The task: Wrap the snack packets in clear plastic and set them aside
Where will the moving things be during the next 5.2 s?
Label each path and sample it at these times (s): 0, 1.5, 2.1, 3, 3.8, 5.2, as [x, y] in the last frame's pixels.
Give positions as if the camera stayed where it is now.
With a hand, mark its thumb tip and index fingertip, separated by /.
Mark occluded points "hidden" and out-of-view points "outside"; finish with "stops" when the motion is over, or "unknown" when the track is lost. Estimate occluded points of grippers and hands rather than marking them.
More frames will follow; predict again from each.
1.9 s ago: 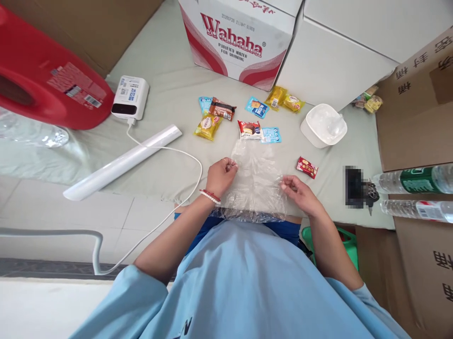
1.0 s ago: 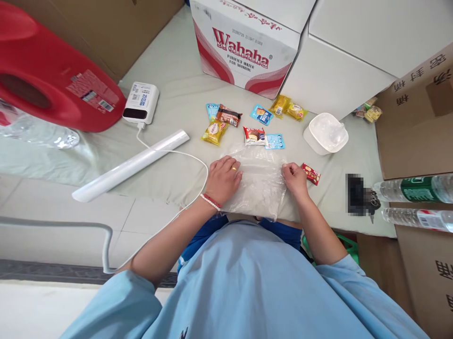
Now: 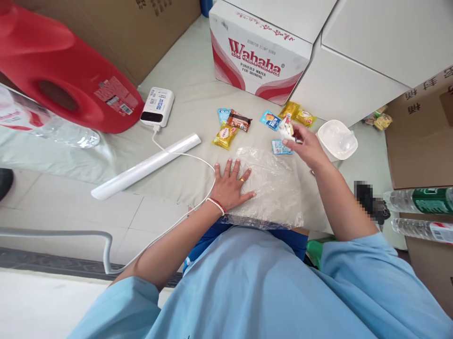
red and white snack packet: [287, 129] [264, 187] [264, 186] [264, 186] [264, 186] hidden
small red snack packet: [329, 180] [329, 180] [321, 176] [313, 172] [266, 183] [261, 184]
left hand: [255, 194]/[250, 170] [246, 202]/[250, 181] [244, 211]/[246, 182] [243, 210]/[246, 182] [238, 217]/[243, 193] [234, 219]/[243, 203]
right hand: [280, 145]/[281, 131] [267, 193]/[261, 178] [285, 158]/[282, 141] [315, 175]/[313, 170] [272, 190]/[266, 181] [264, 192]/[261, 185]

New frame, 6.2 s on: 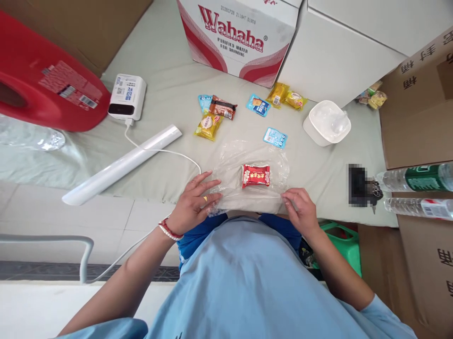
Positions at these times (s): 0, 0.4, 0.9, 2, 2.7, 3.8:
clear plastic sheet: [252, 179] [251, 173] [251, 171] [252, 179] [244, 175] [262, 176]
left hand: [215, 201]/[224, 198] [215, 166]/[214, 172] [226, 164]/[231, 161] [247, 177]/[244, 150] [229, 172]/[224, 161] [254, 187]/[259, 174]
right hand: [284, 201]/[277, 196] [286, 169]/[284, 169] [273, 153]/[269, 146] [253, 185]/[242, 181] [249, 188]/[241, 180] [279, 172]/[281, 174]

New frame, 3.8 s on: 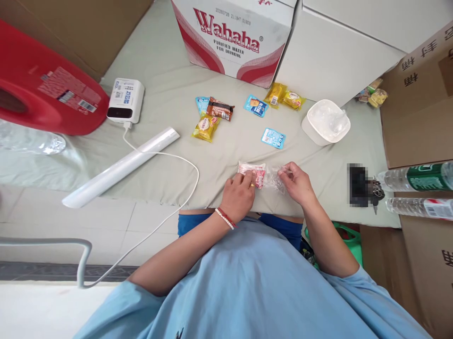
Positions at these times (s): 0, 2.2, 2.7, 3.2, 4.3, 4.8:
clear plastic sheet: [260, 177] [353, 105] [355, 102] [357, 98] stops
small red snack packet: [253, 175] [353, 104] [355, 102] [357, 98] stops
clear plastic sheet: hidden hidden hidden hidden [265, 171] [254, 179]
right hand: [278, 172]/[279, 175] [353, 104]/[358, 102] [361, 81]/[358, 86] [371, 92]/[367, 95] [276, 171]/[270, 170] [279, 187]/[272, 185]

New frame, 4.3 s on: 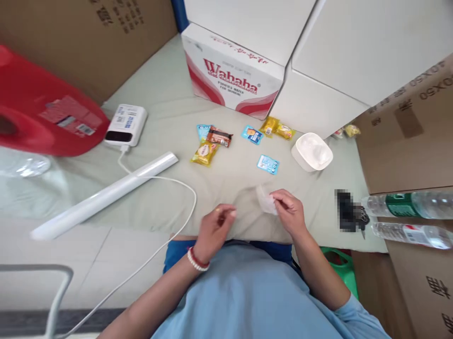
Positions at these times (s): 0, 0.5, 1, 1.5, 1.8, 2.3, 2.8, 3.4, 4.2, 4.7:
clear plastic sheet: [263, 199] [253, 208] [252, 224] [261, 224] [253, 219] [248, 212] [250, 219] [247, 215] [252, 206] [263, 216]
left hand: [235, 212]/[236, 209] [238, 206]/[233, 211] [231, 209]/[232, 238] [257, 228]/[251, 222] [247, 210]/[241, 216] [248, 217]/[246, 220] [237, 223]/[232, 224] [247, 243]/[242, 221] [220, 203]/[213, 205] [242, 228]/[240, 232]
right hand: [273, 200]/[268, 198] [276, 216]/[270, 214] [275, 220]/[267, 216] [283, 235]/[276, 229] [289, 234]/[278, 230] [252, 226]/[248, 227] [265, 218]/[264, 218] [264, 213]/[265, 212] [282, 213]/[283, 213] [289, 204]/[287, 204]

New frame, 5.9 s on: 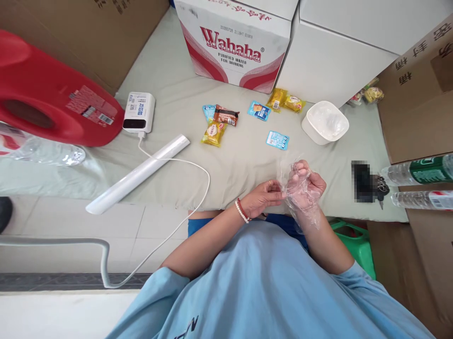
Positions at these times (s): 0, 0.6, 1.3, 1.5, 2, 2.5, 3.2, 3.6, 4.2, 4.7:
clear plastic sheet: [299, 193] [276, 184] [267, 169] [263, 172] [263, 164] [261, 160] [264, 162] [267, 166] [264, 176] [260, 179]
left hand: [288, 196]/[284, 188] [257, 171]/[250, 165] [243, 164]/[238, 166] [242, 164]/[237, 165] [235, 155]/[223, 147] [233, 157]/[226, 150] [235, 159]/[228, 149] [235, 158]/[229, 150] [239, 169]/[246, 169] [230, 185]/[241, 181]
right hand: [307, 170]/[300, 173] [323, 172]/[312, 176] [285, 145]/[289, 143] [271, 152]/[274, 152] [290, 147]/[291, 149] [277, 182]/[276, 178] [282, 180]/[275, 170] [249, 190]/[252, 191] [237, 202]/[237, 201] [246, 189]/[243, 179]

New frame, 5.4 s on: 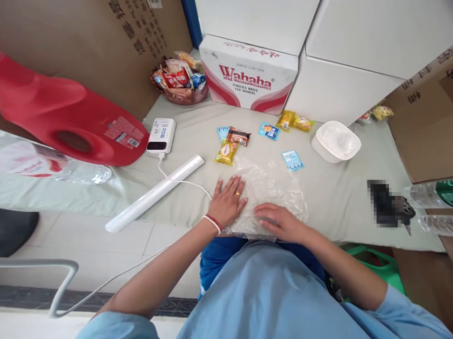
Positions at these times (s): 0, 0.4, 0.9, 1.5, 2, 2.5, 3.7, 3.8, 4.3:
translucent pink bowl: [183, 89] [183, 89] [191, 90] [201, 92] [258, 86] [401, 113] [377, 113] [374, 115] [376, 120]
bunch of assorted snack packets: [179, 74] [179, 74] [201, 91] [219, 104] [250, 127] [250, 122] stops
right hand: [259, 222]/[253, 218] [229, 132]/[225, 126] unknown

